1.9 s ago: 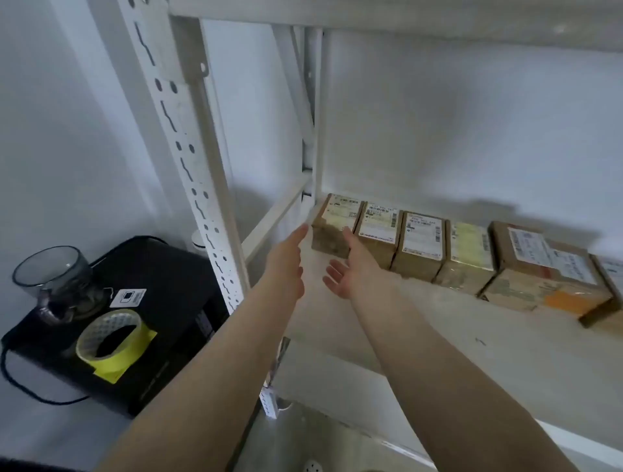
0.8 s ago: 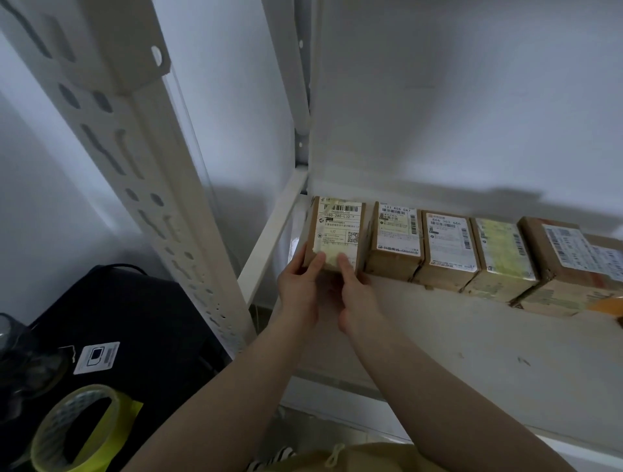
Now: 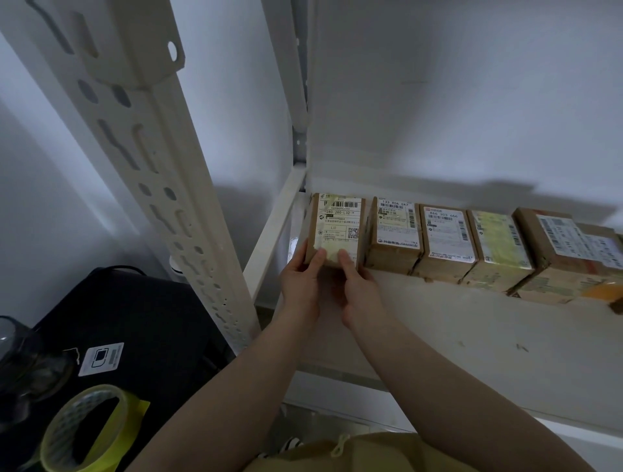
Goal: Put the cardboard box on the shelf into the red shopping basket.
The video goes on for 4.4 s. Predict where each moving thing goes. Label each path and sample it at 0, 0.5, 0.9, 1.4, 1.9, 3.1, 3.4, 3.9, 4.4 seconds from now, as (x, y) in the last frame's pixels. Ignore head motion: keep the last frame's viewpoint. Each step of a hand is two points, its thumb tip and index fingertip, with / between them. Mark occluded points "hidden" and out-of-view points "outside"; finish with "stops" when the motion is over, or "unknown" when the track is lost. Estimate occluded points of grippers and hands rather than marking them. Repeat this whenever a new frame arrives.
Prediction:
left hand: (325, 255)/(315, 239) (328, 236)/(324, 233) (330, 221)/(316, 231) (387, 229)/(372, 257) (392, 237)/(373, 262) (385, 267)/(378, 262) (384, 264)/(378, 261) (387, 253)/(380, 255) (381, 239)/(377, 255)
right hand: (337, 254)/(340, 258) (335, 236)/(330, 249) (338, 230)/(333, 250) (397, 228)/(381, 257) (395, 242)/(388, 264) (391, 269)/(392, 267) (390, 267)/(389, 265) (393, 255)/(390, 260) (388, 242)/(392, 266)

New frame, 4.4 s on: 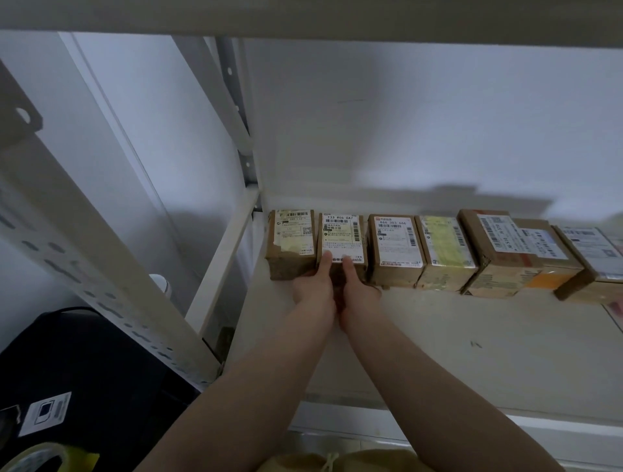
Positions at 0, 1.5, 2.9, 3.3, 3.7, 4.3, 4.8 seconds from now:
small cardboard box with white 866 303 666 label: (396, 249) (395, 245) (397, 275) (464, 329) outside outside hidden
left hand: (332, 253)/(329, 270) (395, 250)/(381, 279) (388, 309)/(374, 306) (451, 352)/(446, 344) outside outside unknown
right hand: (340, 256)/(350, 277) (400, 251)/(396, 283) (412, 302)/(406, 296) (478, 365)/(462, 355) outside outside unknown

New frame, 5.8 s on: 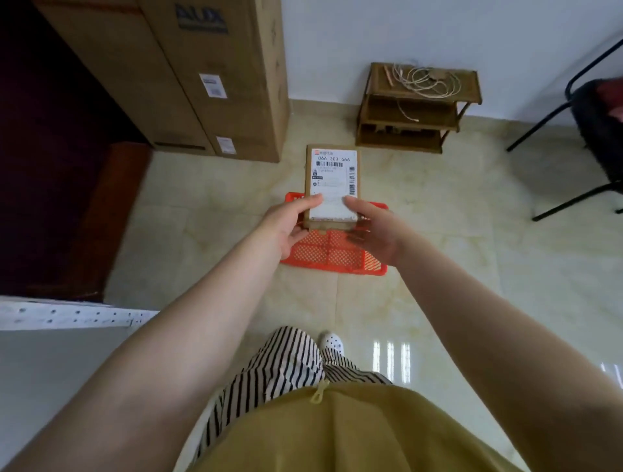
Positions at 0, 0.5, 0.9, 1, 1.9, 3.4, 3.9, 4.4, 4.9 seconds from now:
small cardboard box with white 866 303 666 label: (332, 186) (323, 175) (311, 219) (309, 223) (307, 227) hidden hidden hidden hidden
left hand: (324, 199)/(318, 204) (316, 183)/(314, 185) (306, 225)/(306, 227) (304, 226)/(304, 229) (304, 227)/(297, 240) outside unknown
right hand: (342, 201)/(337, 207) (325, 184)/(329, 186) (314, 223)/(314, 225) (311, 226)/(311, 228) (309, 229)/(314, 233) outside unknown

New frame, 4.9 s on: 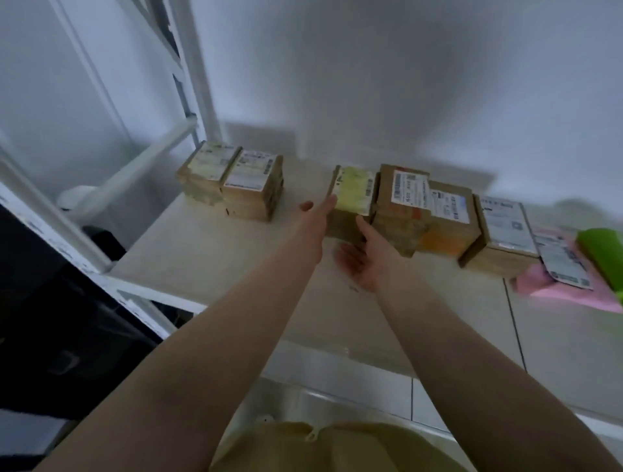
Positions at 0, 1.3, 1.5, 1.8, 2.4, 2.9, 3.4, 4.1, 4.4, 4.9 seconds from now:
small cardboard box with yellow tape: (351, 200) (327, 167) (329, 165) (320, 187) (309, 194) (310, 195) (312, 205) stops
cardboard box with red tape and J6-S10 label: (403, 205) (403, 205) (403, 205) (403, 205) (403, 205) (403, 205) (401, 203) (387, 196) (398, 211) (407, 216)
left hand: (337, 193)/(317, 204) (308, 181)/(311, 164) (308, 177)/(312, 161) (260, 141)/(245, 126) (245, 166)/(232, 146) (250, 153)/(234, 131) (396, 182)/(390, 181) (378, 200)/(378, 195) (372, 206)/(383, 193) (383, 181)/(398, 185)
right hand: (351, 217)/(346, 233) (323, 192)/(332, 191) (323, 185)/(342, 183) (324, 183)/(336, 195) (311, 190)/(319, 189) (319, 192)/(339, 206) (427, 206)/(438, 236) (406, 210)/(407, 228) (399, 209)/(399, 225) (411, 240)/(401, 226)

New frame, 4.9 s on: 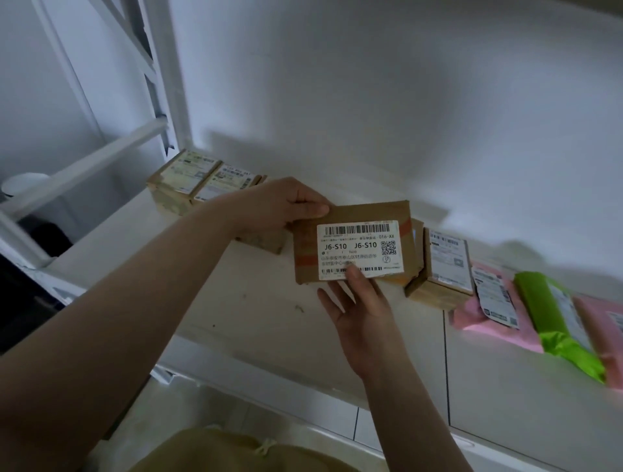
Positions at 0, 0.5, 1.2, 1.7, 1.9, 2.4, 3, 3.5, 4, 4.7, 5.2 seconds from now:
cardboard box with red tape and J6-S10 label: (354, 243) (360, 261) outside outside outside hidden hidden hidden outside outside outside
left hand: (327, 211)/(342, 216) (346, 228)/(360, 228) (502, 461)/(526, 461) outside outside unknown
right hand: (344, 271)/(344, 254) (342, 291)/(349, 267) outside outside outside unknown

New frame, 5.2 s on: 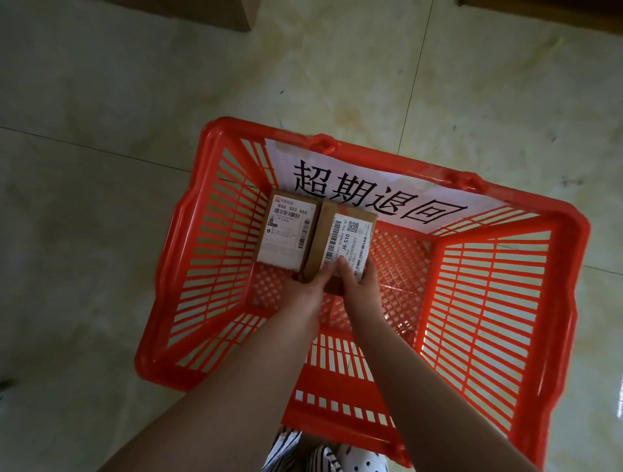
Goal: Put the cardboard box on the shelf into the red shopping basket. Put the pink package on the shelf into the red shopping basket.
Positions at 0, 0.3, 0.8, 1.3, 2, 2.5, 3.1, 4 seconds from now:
left hand: (338, 256)/(313, 268) (330, 261)/(313, 281) unknown
right hand: (337, 260)/(356, 253) (347, 260)/(373, 261) unknown

